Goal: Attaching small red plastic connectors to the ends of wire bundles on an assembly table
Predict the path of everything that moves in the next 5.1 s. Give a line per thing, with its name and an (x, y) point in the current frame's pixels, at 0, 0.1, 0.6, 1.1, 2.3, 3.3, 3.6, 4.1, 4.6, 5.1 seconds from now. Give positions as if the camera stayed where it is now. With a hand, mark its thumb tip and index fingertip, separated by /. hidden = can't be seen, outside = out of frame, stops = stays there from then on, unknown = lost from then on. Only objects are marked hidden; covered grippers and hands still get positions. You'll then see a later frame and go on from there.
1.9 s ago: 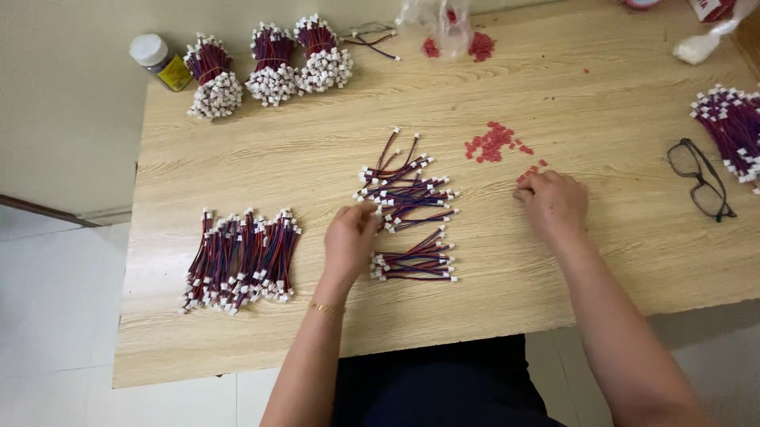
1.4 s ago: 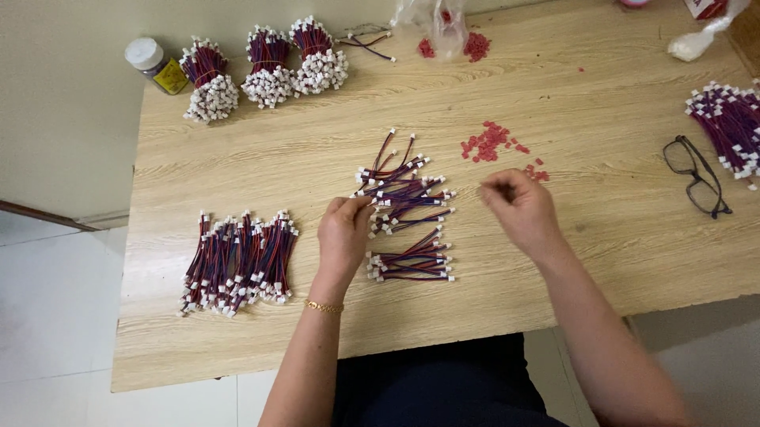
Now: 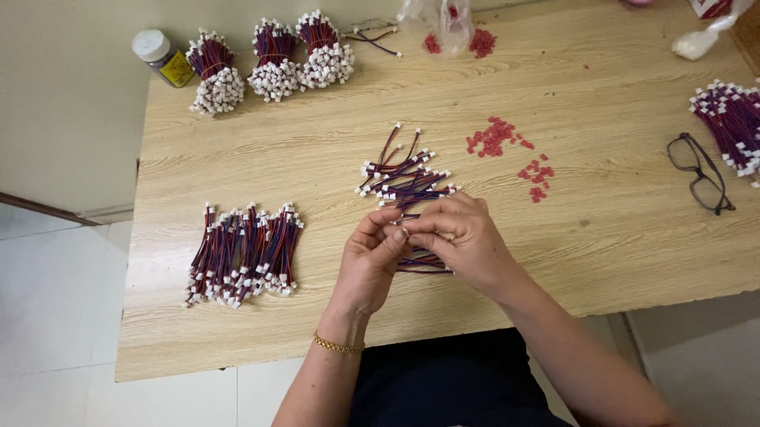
red and purple wire with white plugs: (406, 232) (407, 233) (409, 233) (424, 232) (400, 241) (396, 250) (398, 250) hidden hidden hidden
red and purple wire with white plugs: hidden hidden hidden hidden hidden hidden hidden (410, 187) (408, 191) (426, 219)
left hand: (402, 233)/(398, 214) (402, 236)/(398, 217) (407, 235)/(401, 216) (404, 236)/(398, 214) (395, 243)/(390, 221) (401, 260)/(397, 235) (380, 206)/(377, 196) (387, 193)/(386, 186) (381, 207)/(378, 201) (393, 228)/(391, 222)
right hand: (407, 235)/(405, 227) (408, 238)/(405, 230) (410, 236)/(405, 228) (406, 242)/(407, 227) (401, 245)/(398, 236) (398, 265)/(399, 258) (403, 247)/(400, 245) (559, 213)/(559, 201) (539, 201)/(542, 200) (521, 206)/(526, 204)

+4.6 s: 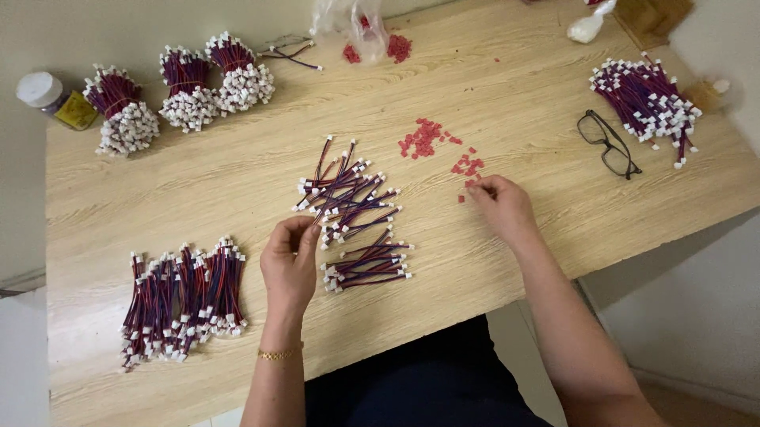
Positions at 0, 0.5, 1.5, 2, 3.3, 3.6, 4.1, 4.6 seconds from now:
red and purple wire with white plugs: (340, 204) (363, 229) (367, 227) (369, 228) (376, 227) (364, 228) (374, 219) (340, 250)
small red plastic connector: hidden hidden hidden hidden (461, 199) (428, 214) (346, 250) hidden
left hand: (315, 225)/(311, 219) (331, 244)/(328, 238) (343, 250)/(339, 241) (342, 251)/(342, 241) (346, 253)/(348, 243) (337, 252)/(336, 243) (331, 251)/(332, 239) (334, 257)/(325, 239)
right hand: (471, 191)/(473, 189) (455, 198)/(460, 196) (464, 192)/(466, 194) (447, 197)/(448, 190) (459, 205)/(465, 196) (458, 191)/(464, 193) (352, 259)/(342, 245) (334, 260)/(336, 256)

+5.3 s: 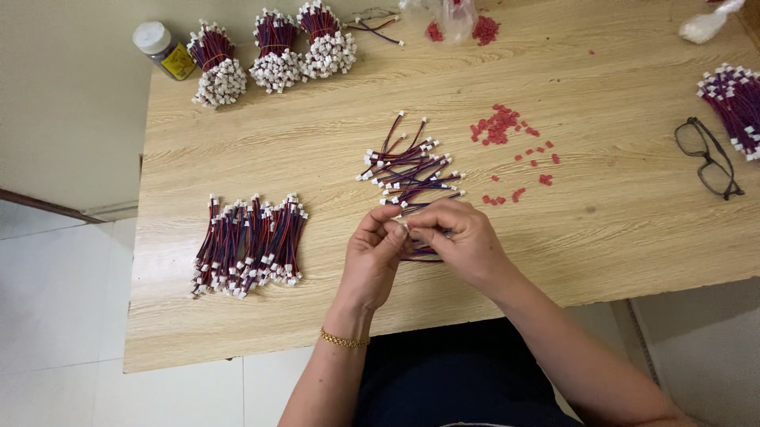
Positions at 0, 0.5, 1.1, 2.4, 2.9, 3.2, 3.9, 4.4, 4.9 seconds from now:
red and purple wire with white plugs: (406, 225) (413, 251) (413, 236) hidden hidden hidden hidden hidden hidden
red and purple wire with white plugs: hidden hidden (418, 193) (433, 201) (442, 191) (449, 198) (419, 223) (419, 225) (424, 228)
small red plastic connector: hidden hidden hidden (476, 195) (417, 214) (416, 215) (412, 220) (409, 224) hidden
left hand: (403, 227)/(399, 210) (407, 268)/(405, 238) (390, 198)/(387, 189) (360, 208)/(361, 201) (390, 215)/(390, 207) (400, 218)/(401, 209) (401, 227)/(397, 213) (401, 224)/(397, 212) (405, 231)/(398, 215)
right hand: (409, 230)/(406, 223) (409, 273)/(409, 266) (416, 230)/(411, 230) (467, 202)/(468, 197) (430, 212)/(428, 204) (418, 218)/(414, 209) (410, 230)/(408, 222) (411, 227)/(409, 221) (410, 236)/(406, 227)

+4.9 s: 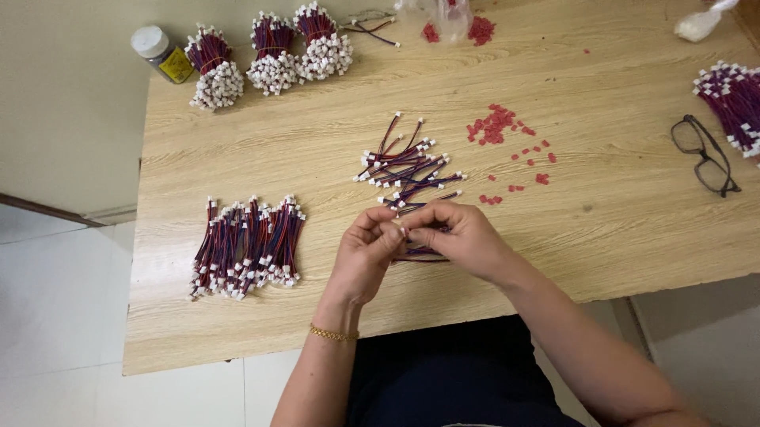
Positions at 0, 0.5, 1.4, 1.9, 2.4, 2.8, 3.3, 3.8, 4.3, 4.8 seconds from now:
red and purple wire with white plugs: (418, 228) (405, 242) (407, 241) (412, 250) (422, 233) hidden hidden hidden hidden hidden
red and purple wire with white plugs: hidden hidden hidden hidden hidden (428, 185) (420, 181) (437, 190) (434, 194) (406, 225)
left hand: (399, 231)/(393, 215) (396, 244)/(390, 225) (410, 249)/(405, 229) (405, 250)/(403, 231) (391, 237)/(388, 232) (398, 189)/(398, 180) (392, 184)/(390, 177) (391, 209)/(393, 201) (399, 220)/(387, 200) (398, 229)/(389, 208)
right hand: (404, 236)/(400, 227) (400, 250)/(403, 245) (411, 254)/(413, 248) (404, 248)/(408, 247) (486, 185)/(495, 174) (488, 177)/(491, 177) (458, 176)/(457, 169) (405, 217)/(401, 208) (400, 221)/(401, 214) (402, 233)/(397, 226)

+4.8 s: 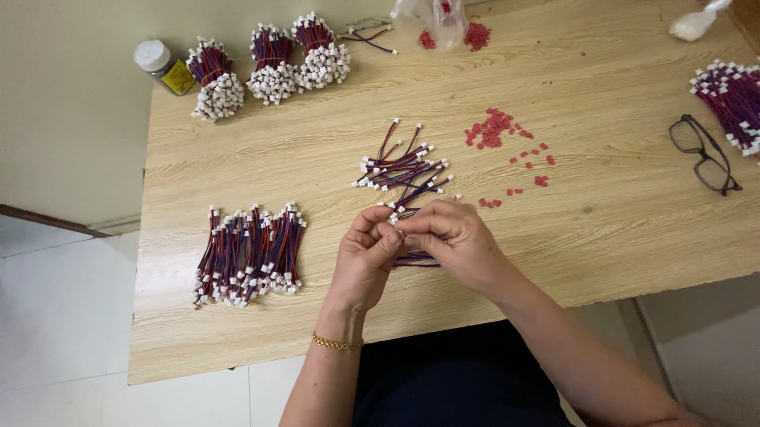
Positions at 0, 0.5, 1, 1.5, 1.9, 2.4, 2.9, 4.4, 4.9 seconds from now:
red and purple wire with white plugs: (406, 230) (413, 245) (410, 248) (411, 247) (426, 244) (427, 234) hidden hidden hidden
red and purple wire with white plugs: hidden hidden hidden hidden (427, 208) (427, 208) (427, 206) (449, 204) (450, 208)
small red plastic connector: hidden hidden hidden hidden hidden hidden hidden (441, 226) (422, 235)
left hand: (398, 233)/(389, 213) (409, 265)/(406, 235) (411, 271)/(407, 242) (411, 267)/(407, 231) (414, 273)/(410, 243) (395, 245)/(393, 234) (398, 212)/(394, 205) (410, 226)/(410, 214) (415, 232)/(403, 210)
right hand: (401, 237)/(396, 231) (404, 265)/(404, 258) (406, 269)/(408, 263) (412, 268)/(410, 264) (407, 271)/(411, 270) (505, 198)/(507, 191) (505, 196)/(510, 194) (443, 227)/(436, 217) (419, 243)/(416, 230)

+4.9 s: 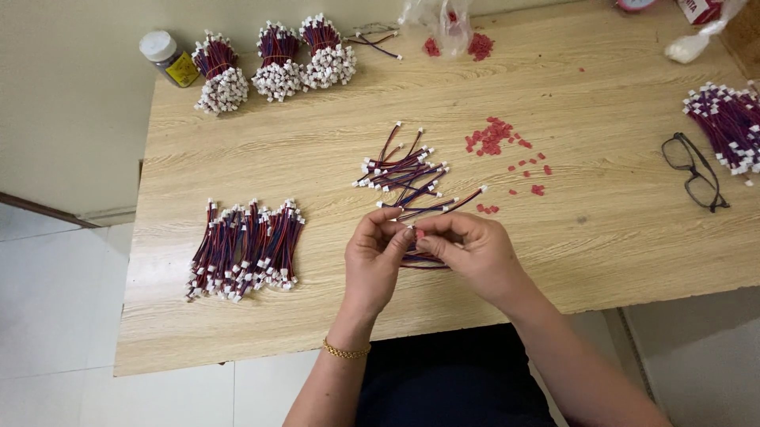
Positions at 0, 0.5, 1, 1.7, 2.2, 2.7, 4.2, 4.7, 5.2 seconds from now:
red and purple wire with white plugs: (449, 210) (427, 232) (410, 235) (413, 237) (415, 236) (418, 231) (422, 226) stops
left hand: (413, 232)/(402, 210) (406, 242)/(396, 216) (402, 235)/(394, 210) (406, 239)/(396, 214) (413, 239)/(404, 211) (413, 245)/(403, 216) (396, 219)/(389, 205) (398, 211)/(394, 203) (389, 209)/(381, 203)
right hand: (417, 242)/(415, 229) (412, 242)/(411, 235) (409, 235)/(403, 228) (414, 239)/(407, 228) (420, 236)/(413, 225) (420, 244)/(413, 234) (510, 193)/(517, 192) (502, 187)/(507, 184) (480, 194)/(483, 192)

